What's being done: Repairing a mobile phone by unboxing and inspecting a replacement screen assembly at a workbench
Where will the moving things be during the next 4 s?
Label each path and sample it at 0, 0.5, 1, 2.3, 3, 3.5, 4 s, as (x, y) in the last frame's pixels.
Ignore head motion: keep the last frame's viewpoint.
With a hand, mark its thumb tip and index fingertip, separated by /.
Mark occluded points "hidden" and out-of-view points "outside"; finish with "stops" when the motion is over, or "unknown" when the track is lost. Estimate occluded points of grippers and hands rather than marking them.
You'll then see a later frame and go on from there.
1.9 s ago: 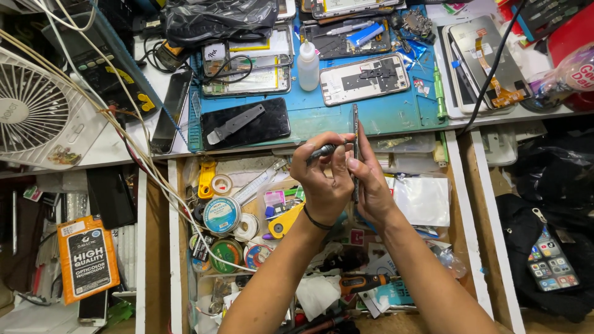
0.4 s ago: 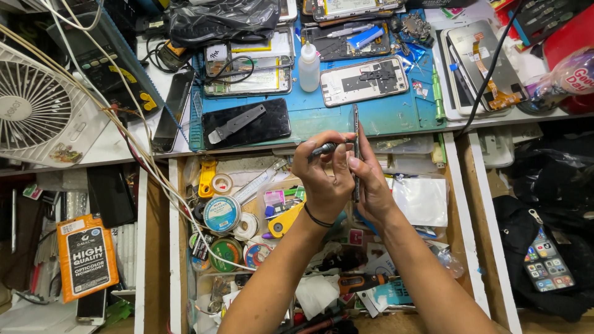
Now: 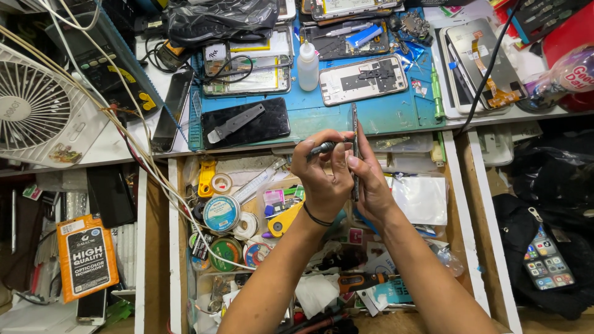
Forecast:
black Oppo phone with exposed back: (355, 152) (354, 152) (362, 149) (344, 159) (362, 149) (355, 150) (353, 151)
dark precision screwdriver: (325, 148) (324, 148) (259, 152) hidden (290, 199) stops
left hand: (343, 142)/(313, 135) (341, 142)/(314, 134) (281, 149)/(235, 147) (325, 185)/(329, 164) (240, 127)/(233, 113) (318, 143)/(316, 139) (348, 179)/(356, 159)
right hand: (351, 156)/(357, 122) (352, 156)/(356, 122) (370, 160)/(354, 168) (347, 163)/(337, 155) (367, 152)/(358, 149) (357, 155)/(347, 149) (358, 159)/(351, 155)

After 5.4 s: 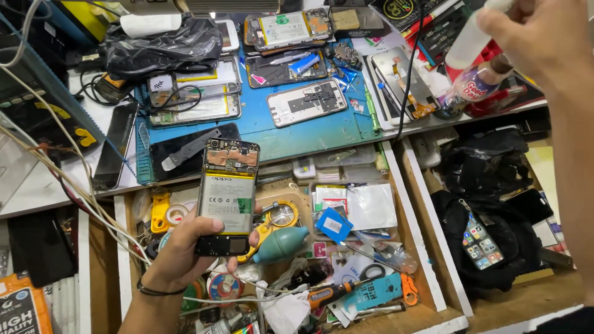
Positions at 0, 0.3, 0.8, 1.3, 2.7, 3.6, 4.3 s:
black Oppo phone with exposed back: (227, 197) (207, 221) (200, 221) (235, 186) (315, 94) stops
translucent squeeze bottle: (475, 34) (457, 52) (448, 69) (453, 67) stops
left hand: (225, 223)/(257, 207) (210, 244)/(237, 218) (207, 243)/(232, 216) (236, 200)/(250, 175) (310, 116)/(308, 81) (305, 118)/(307, 84) (297, 118)/(306, 81)
right hand: (481, 15)/(496, 24) (463, 43)/(466, 39) (455, 58)/(468, 47) (414, 102)/(409, 88) (297, 235)/(291, 234) (300, 231)/(293, 230) (302, 231)/(294, 229)

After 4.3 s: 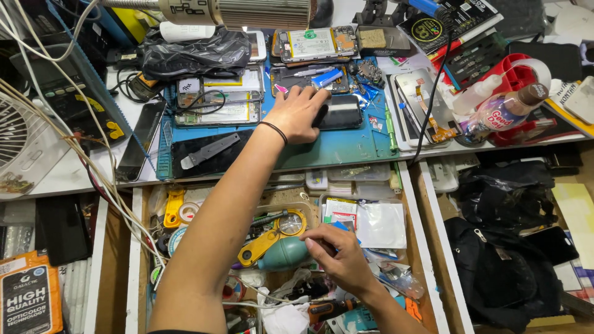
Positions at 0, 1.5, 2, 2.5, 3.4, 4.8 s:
phone chassis with orange flex cable: (317, 44) (324, 44) (324, 33) (335, 121) (337, 178) (354, 196)
white phone battery with green sticker: (312, 44) (319, 44) (320, 33) (323, 75) (332, 178) (353, 202)
left hand: (314, 130)/(327, 95) (307, 64)/(309, 36) (294, 47)/(306, 25) (307, 142)/(315, 147) (317, 193)/(323, 168) (349, 200)/(362, 175)
right hand: (307, 243)/(299, 241) (306, 246)/(300, 245) (308, 245)/(301, 244) (330, 216)/(320, 205) (334, 196)/(324, 177) (384, 176)/(340, 169)

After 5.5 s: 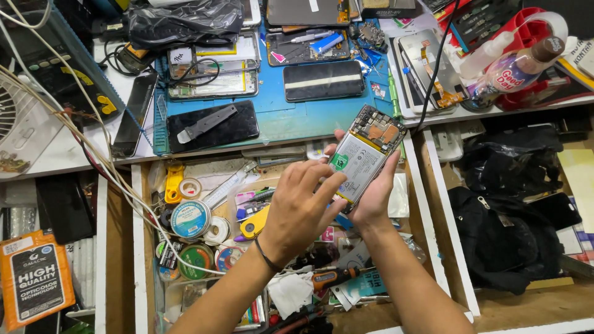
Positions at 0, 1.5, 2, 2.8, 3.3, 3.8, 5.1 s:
phone chassis with orange flex cable: (364, 158) (364, 153) (364, 152) (365, 155) (371, 153) (377, 157) (340, 123)
white phone battery with green sticker: (356, 166) (359, 160) (358, 160) (358, 159) (360, 170) (327, 128) hidden
left hand: (346, 197)/(343, 173) (365, 199)/(379, 202) (358, 205)/(359, 214) (358, 192)/(361, 196) (351, 206)/(367, 198) (309, 121)/(309, 103) (318, 154)/(332, 78)
right hand: (400, 152)/(341, 132) (401, 152)/(352, 127) (397, 149)/(343, 133) (399, 153)/(346, 133) (410, 151)/(362, 128) (424, 150)/(361, 123) (392, 157)/(365, 149)

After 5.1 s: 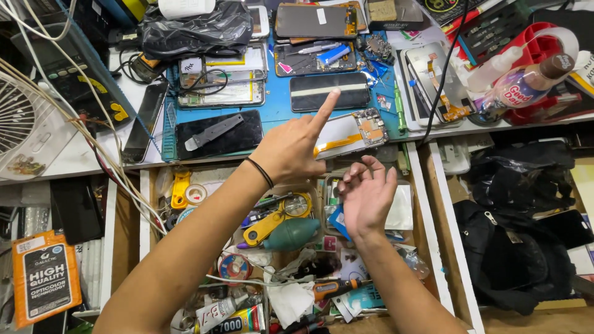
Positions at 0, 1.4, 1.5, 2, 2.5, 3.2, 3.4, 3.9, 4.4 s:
black plastic bag package: (196, 32) (196, 32) (196, 32) (197, 20) (198, 80) (321, 172) (322, 167) (364, 155) (311, 167)
white paper receipt: (187, 7) (187, 7) (187, 7) (198, 7) (208, 62) (325, 189) (313, 186) (243, 178) (250, 191)
left hand: (320, 164)/(335, 90) (200, 58)/(194, 4) (193, 56)/(191, 6) (164, 32)/(185, 3) (185, 75)/(198, 58) (326, 233)/(325, 174) (313, 208)/(317, 188) (228, 176)/(239, 173) (305, 191)/(284, 158)
right hand: (394, 169)/(367, 160) (353, 167)/(371, 139) (353, 167)/(367, 140) (358, 166)/(362, 147) (357, 167)/(357, 153) (363, 191)/(341, 169) (366, 179)/(340, 160) (406, 160)/(377, 142) (355, 177)/(355, 148)

